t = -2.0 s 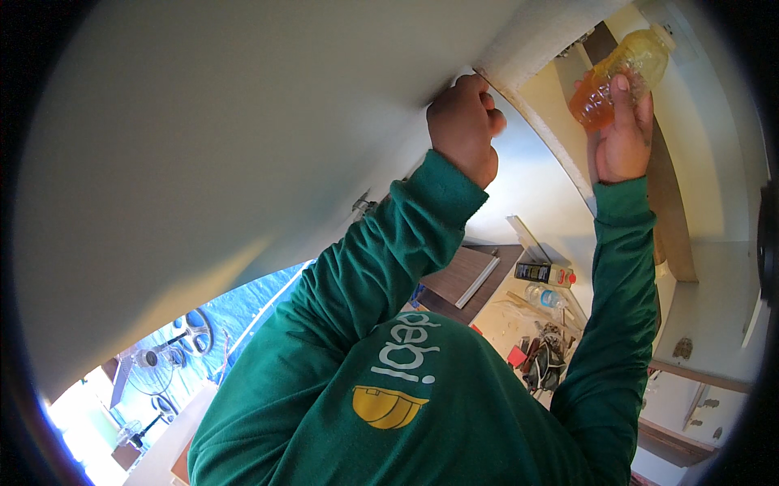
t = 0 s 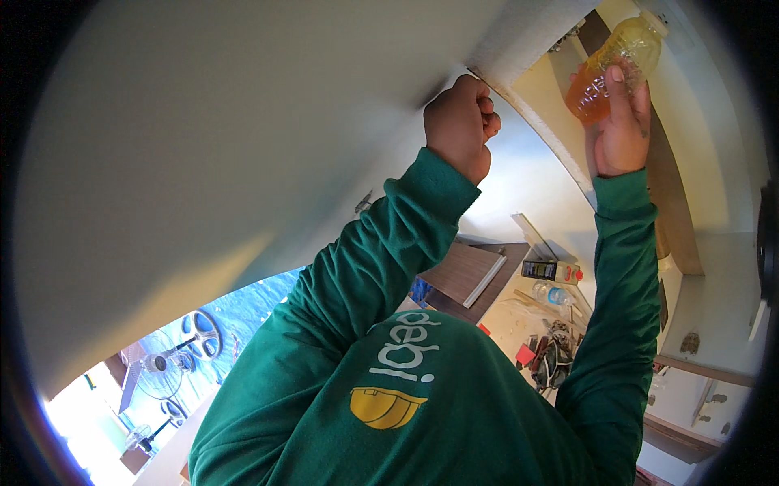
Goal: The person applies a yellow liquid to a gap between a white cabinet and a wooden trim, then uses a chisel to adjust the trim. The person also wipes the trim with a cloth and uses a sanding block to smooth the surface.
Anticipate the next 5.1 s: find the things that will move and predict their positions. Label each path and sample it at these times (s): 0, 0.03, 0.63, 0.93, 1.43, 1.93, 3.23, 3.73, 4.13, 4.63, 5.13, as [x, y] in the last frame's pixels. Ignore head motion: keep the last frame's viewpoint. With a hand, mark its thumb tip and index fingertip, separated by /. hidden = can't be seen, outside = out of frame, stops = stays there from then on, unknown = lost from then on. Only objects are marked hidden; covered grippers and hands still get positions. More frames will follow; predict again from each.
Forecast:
plastic bottle of yellow liquid: [615, 68] [615, 68] [615, 66] [614, 67] [616, 68] [618, 71] [545, 336] [552, 351] [565, 353] [570, 358] [564, 352]
thin metal pin: hidden hidden [493, 91] [511, 114] [506, 127] [517, 153] hidden hidden hidden hidden hidden
left hand: [476, 83]/[480, 90] [477, 82]/[481, 90] [488, 97]/[490, 111] [504, 122]/[507, 133] [500, 132]/[499, 142] [503, 161]/[495, 165] [419, 288]/[404, 288] [425, 314]/[431, 304] [453, 315]/[448, 311] [488, 329]/[490, 325] [490, 329]/[475, 329]
right hand: [619, 71]/[612, 54] [619, 71]/[612, 53] [614, 70]/[613, 53] [614, 70]/[613, 53] [610, 70]/[616, 56] [613, 70]/[621, 57] [540, 346]/[544, 325] [549, 363]/[552, 341] [556, 370]/[559, 343] [559, 375]/[566, 346] [551, 369]/[561, 340]

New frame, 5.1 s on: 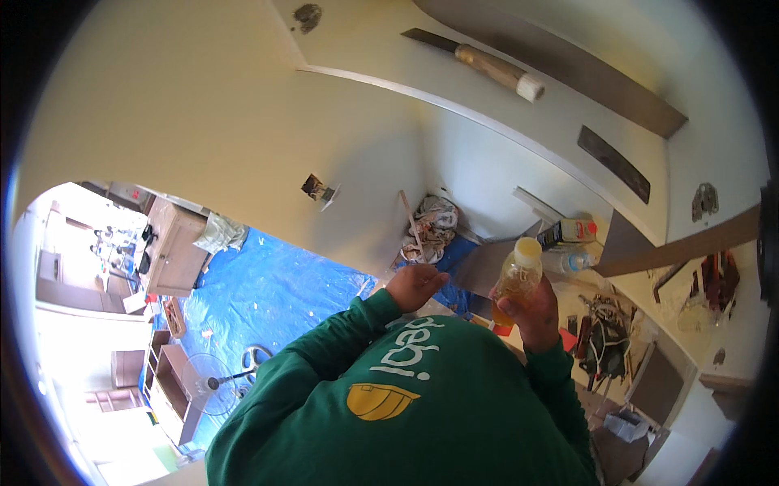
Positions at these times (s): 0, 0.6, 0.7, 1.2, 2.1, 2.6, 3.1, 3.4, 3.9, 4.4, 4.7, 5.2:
plastic bottle of yellow liquid: [517, 281] [517, 283] [515, 284] [511, 288] [515, 291] [491, 270] [445, 242] [434, 238] [409, 211] [383, 155] [370, 163] [367, 175]
thin metal pin: hidden hidden hidden hidden hidden hidden hidden hidden hidden [329, 121] [354, 154] hidden
left hand: [445, 280]/[434, 286] [449, 289]/[440, 290] [449, 290]/[440, 291] [447, 294]/[439, 295] [413, 223]/[420, 222] [315, 80]/[328, 74] [328, 85]/[337, 82] [334, 106]/[342, 105] [326, 113]/[338, 112] [325, 126]/[332, 132] [346, 157]/[355, 164] [354, 172]/[363, 175]
right hand: [502, 303]/[511, 267] [503, 300]/[511, 273] [502, 301]/[510, 274] [498, 304]/[507, 276] [504, 305]/[512, 277] [474, 287]/[491, 262] [427, 257]/[447, 239] [416, 252]/[435, 233] [388, 226]/[413, 207] [358, 178]/[387, 159] [349, 186]/[370, 167] [351, 192]/[367, 178]

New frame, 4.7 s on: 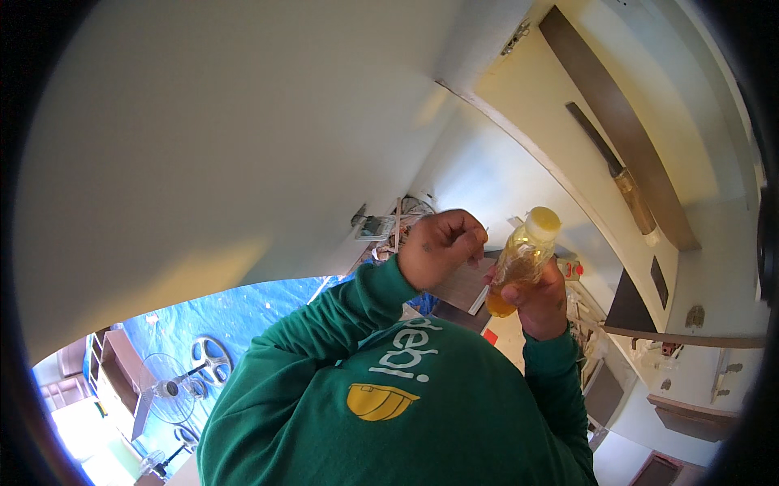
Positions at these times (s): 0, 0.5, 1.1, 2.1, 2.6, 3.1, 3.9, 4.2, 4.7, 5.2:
plastic bottle of yellow liquid: [522, 261] [511, 270] [501, 276] [528, 285] [601, 280] [615, 261] [615, 269] [613, 269] [615, 255] [616, 256]
thin metal pin: [486, 231] hidden hidden hidden [492, 241] [538, 245] [543, 260] [551, 260] [555, 256] [558, 254]
left hand: [477, 233]/[481, 240] [482, 252]/[487, 255] [467, 258]/[475, 259] [476, 259]/[479, 255] [487, 250]/[485, 251] [529, 255]/[533, 256] [531, 266]/[536, 270] [538, 267]/[543, 270] [545, 263]/[550, 264] [549, 260]/[554, 261]
right hand: [507, 289]/[506, 254] [509, 297]/[491, 260] [505, 304]/[481, 271] [527, 311]/[506, 270] [599, 313]/[603, 274] [621, 300]/[632, 255] [625, 299]/[634, 255] [615, 307]/[628, 253] [612, 297]/[630, 247] [614, 293]/[628, 240]

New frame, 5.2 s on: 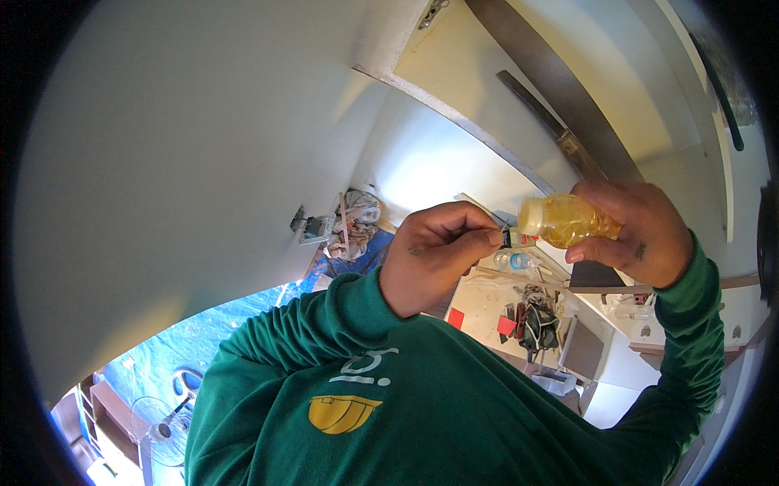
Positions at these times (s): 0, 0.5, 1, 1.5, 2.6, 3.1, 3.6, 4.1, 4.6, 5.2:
plastic bottle of yellow liquid: [568, 221] [567, 221] [564, 224] [560, 225] [583, 131] stops
thin metal pin: [504, 228] [506, 225] [507, 225] [507, 228] [416, 194] [379, 111] [366, 86] [367, 82] [375, 84] [363, 86]
left hand: [496, 236]/[501, 237] [498, 234]/[504, 238] [500, 236]/[504, 236] [502, 239]/[506, 240] [400, 203]/[400, 199] [377, 126]/[379, 128] [367, 99]/[373, 102] [367, 93]/[372, 99] [375, 91]/[380, 99] [364, 100]/[366, 101]
right hand: [573, 261]/[580, 204] [571, 259]/[576, 205] [569, 260]/[572, 205] [567, 263]/[571, 207] [604, 125]/[575, 107] [626, 132]/[578, 92] stops

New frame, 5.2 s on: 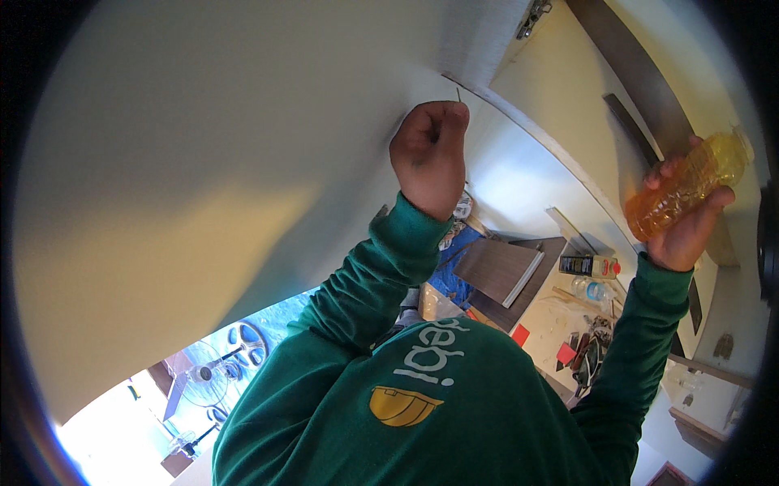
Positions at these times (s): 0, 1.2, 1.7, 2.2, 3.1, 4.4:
thin metal pin: [459, 95] [447, 83] [481, 100] hidden hidden hidden
left hand: [459, 110]/[462, 111] [447, 89]/[450, 100] [478, 111]/[473, 125] [459, 233]/[455, 235] [472, 291]/[485, 301] [438, 274]/[445, 249]

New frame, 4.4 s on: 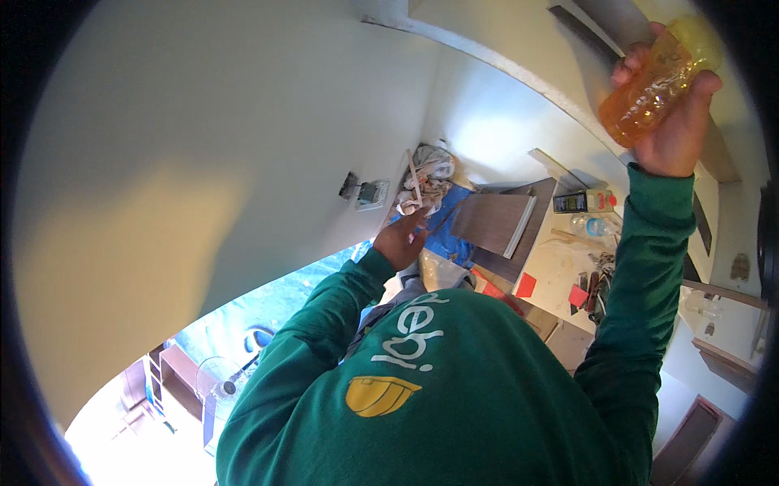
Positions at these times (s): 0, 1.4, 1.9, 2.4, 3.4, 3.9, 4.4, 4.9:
plastic bottle of yellow liquid: [658, 81] [744, 183] [733, 174] [735, 178] [738, 187] stops
left hand: [422, 235]/[424, 207] [375, 294]/[364, 278] [371, 290]/[359, 276] [374, 292]/[360, 278] [504, 283]/[534, 265] [470, 263]/[473, 243] [513, 266]/[522, 245] [499, 272]/[509, 252]
right hand: [715, 94]/[642, 28] [744, 167]/[743, 161] [731, 162]/[742, 169] [721, 179]/[724, 170] unknown

